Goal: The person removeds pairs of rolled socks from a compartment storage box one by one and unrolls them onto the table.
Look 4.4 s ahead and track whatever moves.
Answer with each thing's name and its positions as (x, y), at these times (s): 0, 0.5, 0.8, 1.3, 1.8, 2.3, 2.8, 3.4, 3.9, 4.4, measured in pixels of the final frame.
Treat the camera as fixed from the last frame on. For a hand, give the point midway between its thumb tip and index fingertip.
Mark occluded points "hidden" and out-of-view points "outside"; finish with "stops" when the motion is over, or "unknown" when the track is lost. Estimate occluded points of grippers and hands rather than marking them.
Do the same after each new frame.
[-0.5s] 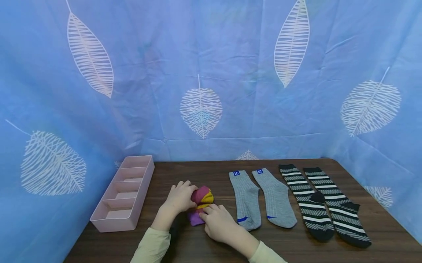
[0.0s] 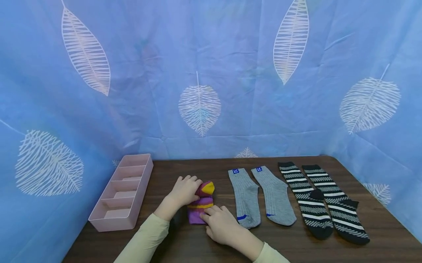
left hand: (206, 192) (207, 186) (209, 183) (211, 177) (209, 173) (208, 176) (206, 167) (205, 163) (206, 166) (186, 175)
right hand: (207, 223) (209, 225) (210, 227) (210, 229) (210, 229) (211, 233) (212, 235) (212, 235) (212, 235) (217, 229)

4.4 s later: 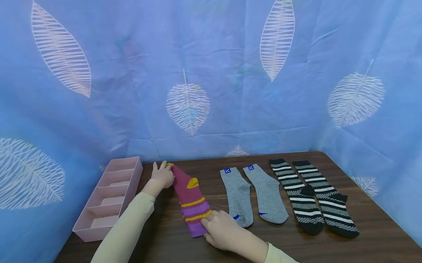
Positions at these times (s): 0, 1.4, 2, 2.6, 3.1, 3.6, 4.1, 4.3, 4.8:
magenta sock with purple cuff and yellow toe: (189, 196) (177, 201) (190, 205) (203, 204) (208, 201) (208, 200) stops
magenta sock with purple cuff and yellow toe: hidden hidden (195, 209) (209, 208) (213, 207) stops
left hand: (177, 177) (170, 239) (196, 254) (225, 250) (230, 255) (229, 250) stops
right hand: (209, 231) (203, 179) (204, 180) (206, 177) (209, 173) (210, 171) (210, 169) (210, 166) unknown

